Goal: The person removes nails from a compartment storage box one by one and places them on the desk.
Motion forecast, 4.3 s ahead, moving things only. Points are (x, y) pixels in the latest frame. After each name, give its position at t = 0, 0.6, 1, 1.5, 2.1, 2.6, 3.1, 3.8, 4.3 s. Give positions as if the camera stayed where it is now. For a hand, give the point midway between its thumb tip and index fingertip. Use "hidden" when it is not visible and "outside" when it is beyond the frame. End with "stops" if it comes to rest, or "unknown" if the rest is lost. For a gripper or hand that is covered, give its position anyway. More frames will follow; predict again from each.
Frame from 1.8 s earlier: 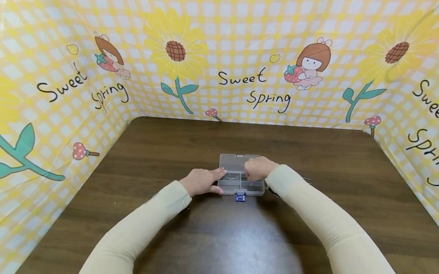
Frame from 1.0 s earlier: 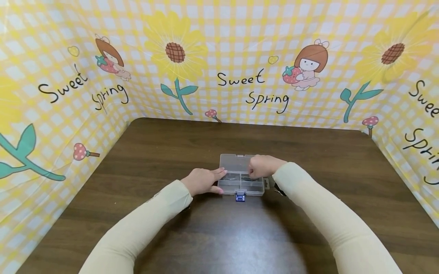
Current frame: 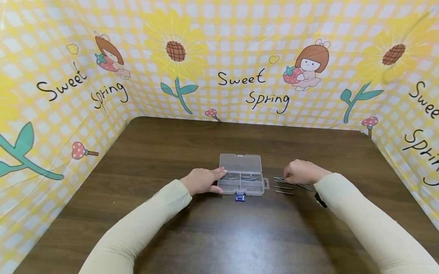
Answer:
silver metal nail: (291, 179) (302, 186) stops
right hand: (279, 180) (299, 186) (299, 190) (298, 192) (296, 188) (281, 178) (258, 174) (238, 174) (237, 177)

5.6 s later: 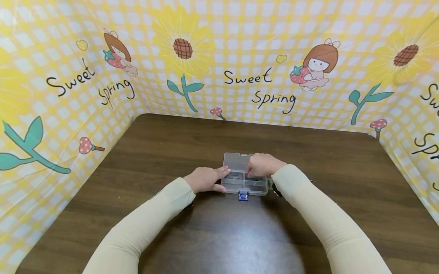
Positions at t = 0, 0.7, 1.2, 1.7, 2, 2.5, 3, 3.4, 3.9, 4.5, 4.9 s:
silver metal nail: hidden hidden (295, 180) (303, 187) (308, 191) (306, 192) (305, 191) (308, 193) (308, 193) hidden hidden
right hand: (241, 175) (260, 174) (286, 182) unknown

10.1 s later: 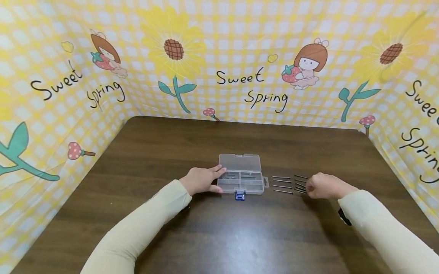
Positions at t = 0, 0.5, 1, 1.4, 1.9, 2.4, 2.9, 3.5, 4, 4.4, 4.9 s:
right hand: (301, 194) (301, 196) (300, 196) (295, 192) (271, 176) (250, 172) (241, 175) (243, 174) (242, 175) (243, 174) (249, 173)

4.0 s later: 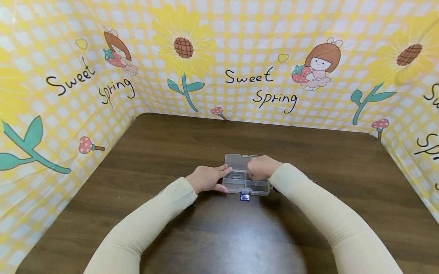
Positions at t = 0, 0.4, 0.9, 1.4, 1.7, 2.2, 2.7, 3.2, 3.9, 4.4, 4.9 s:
silver metal nail: hidden hidden (260, 175) (285, 181) (302, 188) (312, 195) (311, 203) stops
right hand: (248, 175) (249, 175) (255, 174) (278, 181) (294, 187) (304, 193) (303, 201) (302, 201) (303, 200) (288, 186) (259, 175)

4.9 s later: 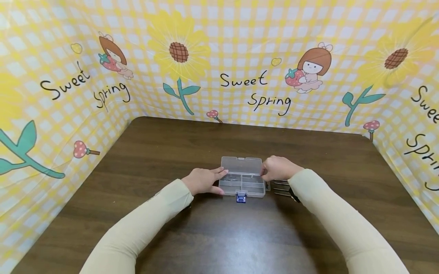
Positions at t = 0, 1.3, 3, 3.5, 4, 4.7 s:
silver metal nail: hidden hidden (273, 178) (299, 185) (310, 193) (308, 205)
right hand: (255, 176) (244, 179) (267, 176) (292, 182) (302, 192) (302, 202)

